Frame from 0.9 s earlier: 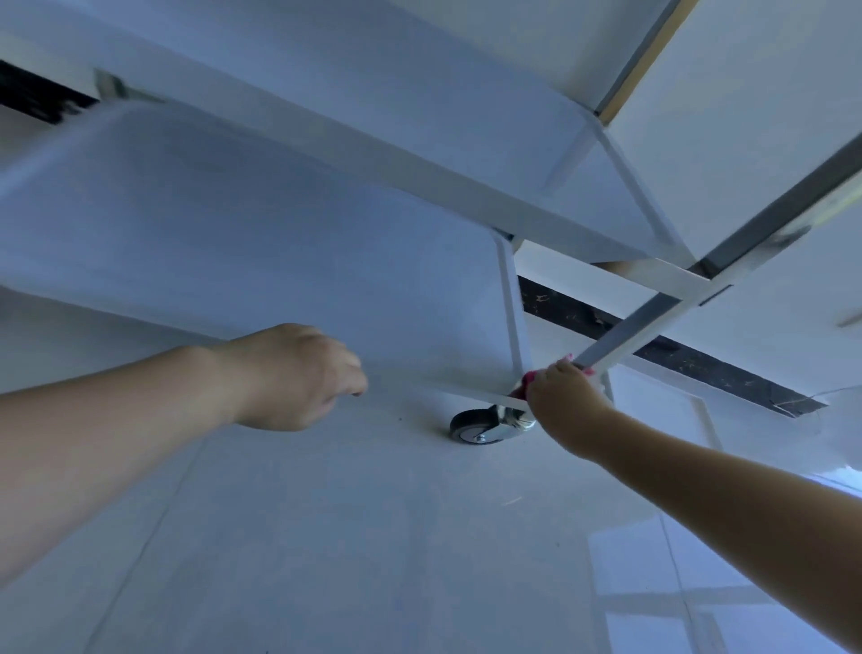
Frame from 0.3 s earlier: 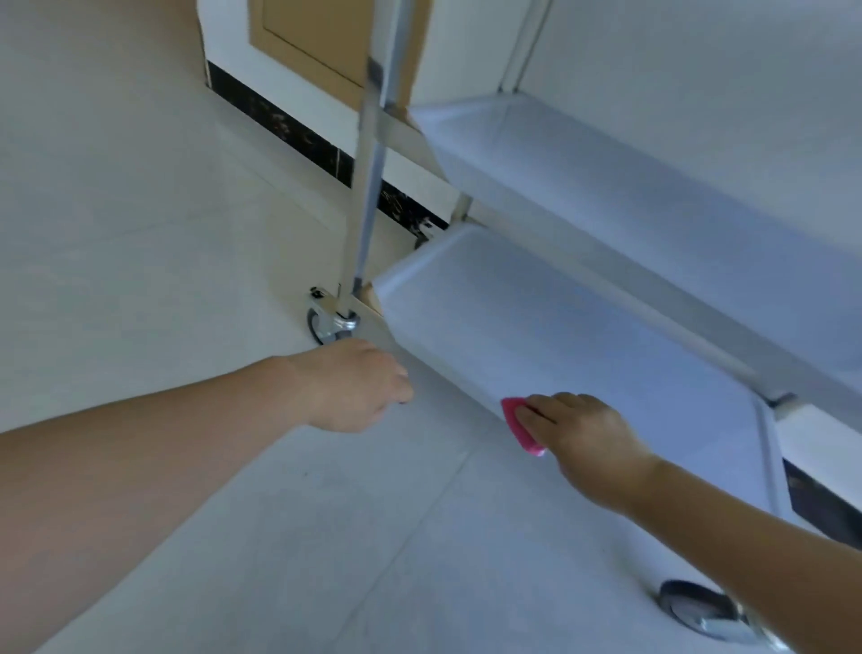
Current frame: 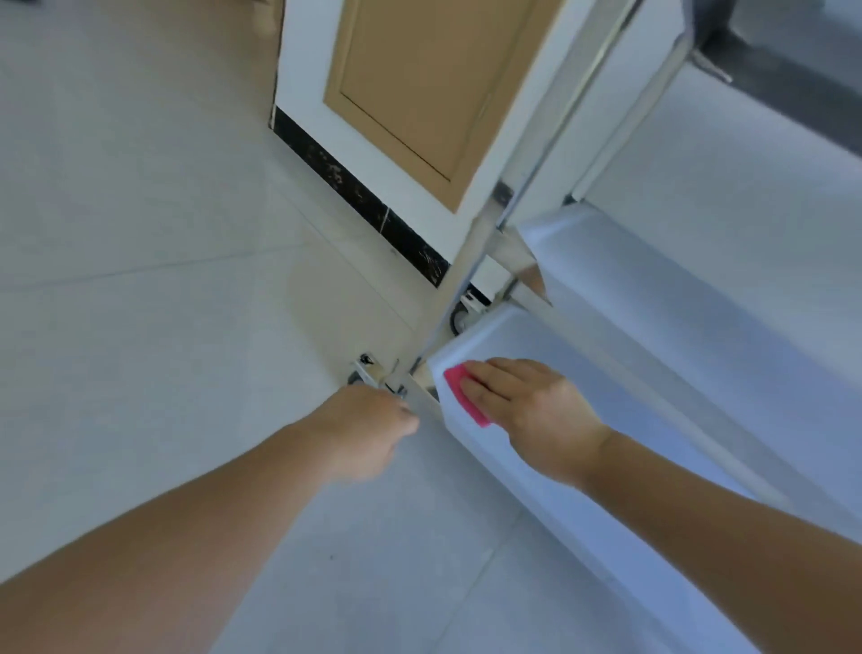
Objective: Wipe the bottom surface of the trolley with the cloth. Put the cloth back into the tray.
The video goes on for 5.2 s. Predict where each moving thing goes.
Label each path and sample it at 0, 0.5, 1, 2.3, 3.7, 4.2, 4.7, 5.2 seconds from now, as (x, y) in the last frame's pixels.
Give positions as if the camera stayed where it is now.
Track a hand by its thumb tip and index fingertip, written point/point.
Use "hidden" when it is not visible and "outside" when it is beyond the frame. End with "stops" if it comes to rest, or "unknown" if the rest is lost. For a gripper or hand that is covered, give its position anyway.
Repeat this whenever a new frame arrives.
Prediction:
pink cloth: (467, 392) (445, 243) (397, 347) (430, 325) hidden hidden hidden outside
left hand: (391, 430)/(396, 430) (364, 399)/(382, 398) (338, 419)/(351, 412) (319, 415)/(342, 410) unknown
right hand: (509, 399)/(467, 381) (466, 255)/(461, 245) (396, 379)/(381, 340) (400, 372)/(433, 318) unknown

